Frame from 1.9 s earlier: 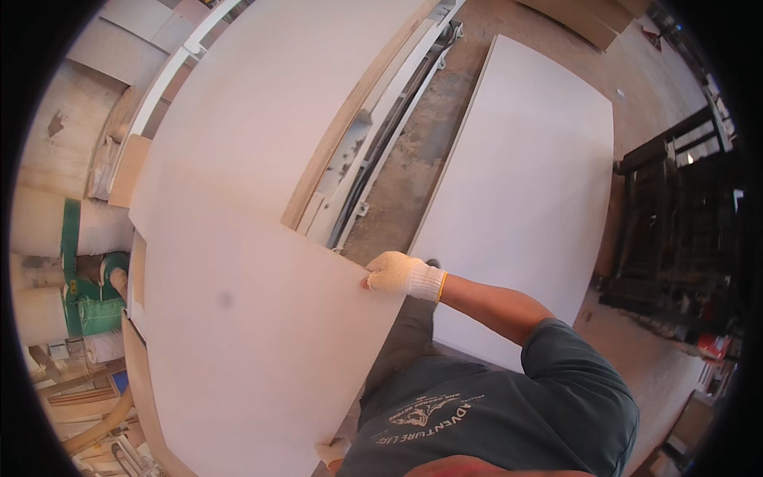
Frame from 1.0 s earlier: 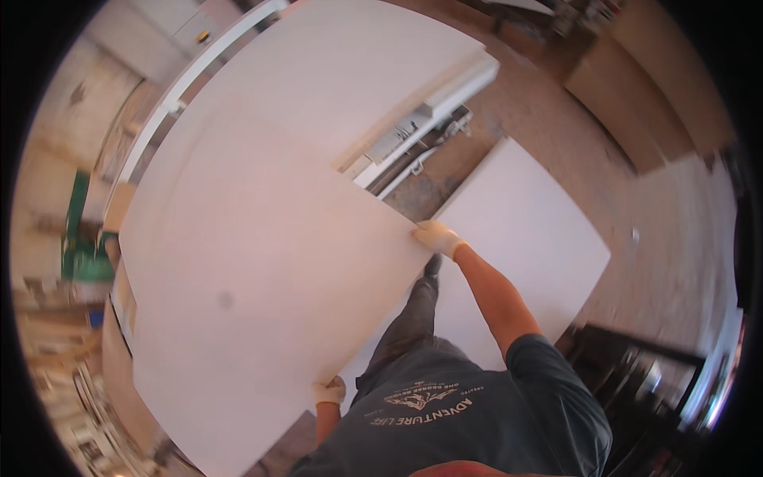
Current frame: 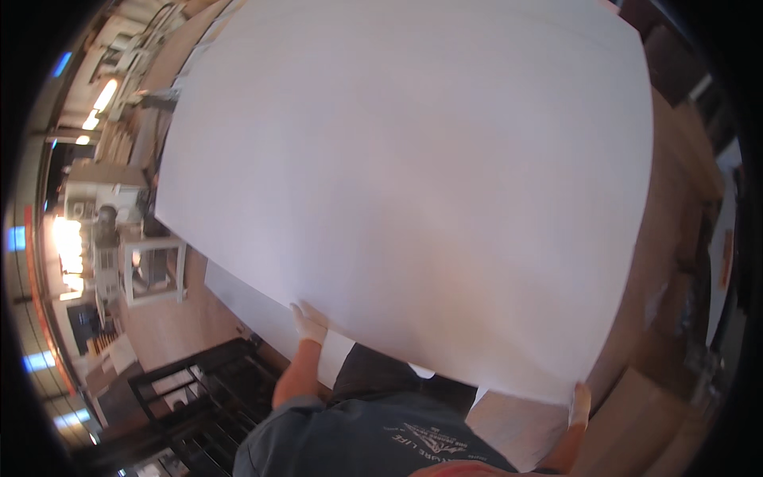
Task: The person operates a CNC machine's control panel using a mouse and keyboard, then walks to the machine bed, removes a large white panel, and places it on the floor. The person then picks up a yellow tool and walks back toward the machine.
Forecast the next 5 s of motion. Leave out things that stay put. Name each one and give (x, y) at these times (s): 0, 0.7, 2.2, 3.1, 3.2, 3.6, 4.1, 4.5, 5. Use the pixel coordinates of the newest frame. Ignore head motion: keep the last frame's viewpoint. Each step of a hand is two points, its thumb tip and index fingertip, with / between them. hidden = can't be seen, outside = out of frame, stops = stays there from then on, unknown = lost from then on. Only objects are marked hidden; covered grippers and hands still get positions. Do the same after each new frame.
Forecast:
large white panel: (399, 203) (413, 165) (495, 75) (429, 61) (423, 57) (357, 44) (334, 35) (336, 34) (333, 47)
left hand: (319, 304)/(341, 299) (315, 294)/(307, 287) (363, 116)/(365, 136) (398, 117)/(405, 136) (403, 119)/(408, 141) (280, 144)/(283, 155) (251, 94)/(255, 100) (253, 102)/(255, 108) (228, 95)/(232, 102)
right hand: (577, 383)/(572, 384) (545, 420)/(543, 420) (637, 268)/(640, 275) (580, 184)/(589, 178) (504, 156)/(509, 148) (429, 125)/(412, 132) (435, 142)/(417, 150) (441, 153)/(424, 165) (387, 116)/(376, 133)

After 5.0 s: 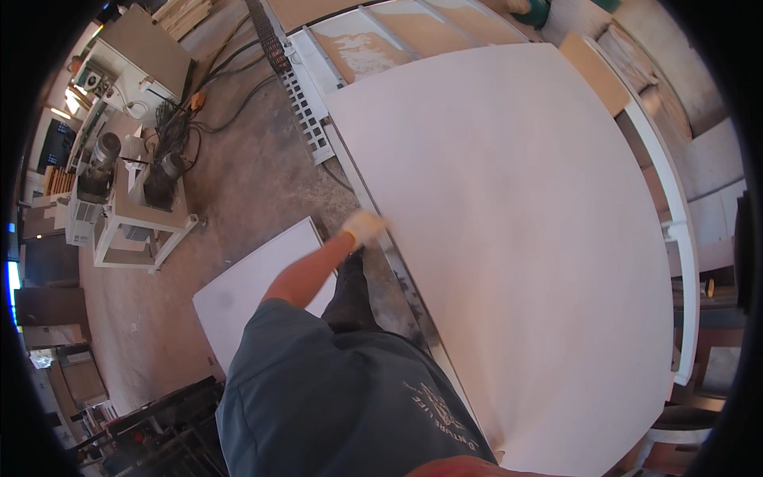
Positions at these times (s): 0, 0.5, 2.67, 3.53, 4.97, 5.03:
large white panel: (519, 250) (505, 200) hidden hidden (547, 189) (547, 189)
left hand: (384, 221)/(379, 230) (339, 108)/(329, 112) (201, 117)/(203, 119) (181, 45)/(182, 46) outside outside
right hand: (497, 430)/(481, 430) (471, 378)/(459, 372) (233, 36)/(236, 36) (229, 11)/(230, 13) outside outside

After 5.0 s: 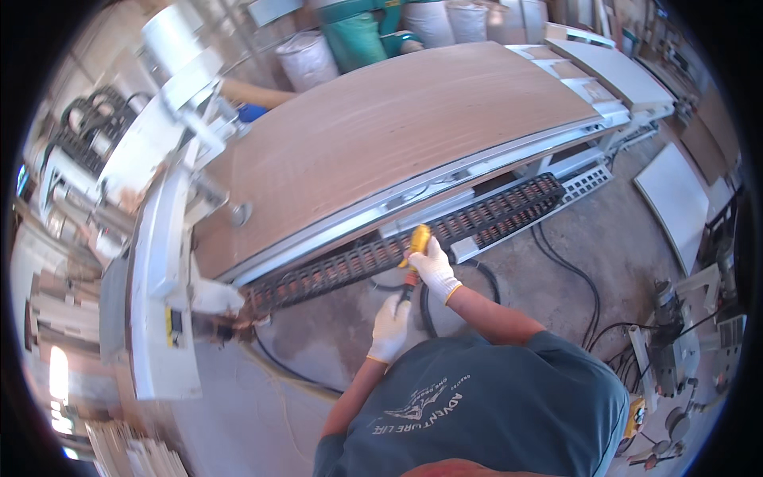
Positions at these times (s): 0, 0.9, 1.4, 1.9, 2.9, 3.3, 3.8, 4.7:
yellow air blow gun with hose: (417, 244) (570, 156) (557, 102) (478, 75) (528, 113) (517, 138) (406, 171) (302, 268)
left hand: (406, 299)/(402, 297) (490, 152)/(478, 142) (490, 116)/(478, 110) (495, 118)/(484, 109) (488, 113)/(479, 106) (472, 201)/(460, 200) (427, 349)/(423, 352) (369, 465)/(374, 466)
right hand: (408, 251)/(416, 237) (562, 157)/(561, 160) (554, 101)/(554, 103) (475, 76)/(475, 78) (529, 114)/(530, 117) (513, 142)/(515, 145) (402, 176)/(406, 177) (303, 280)/(306, 275)

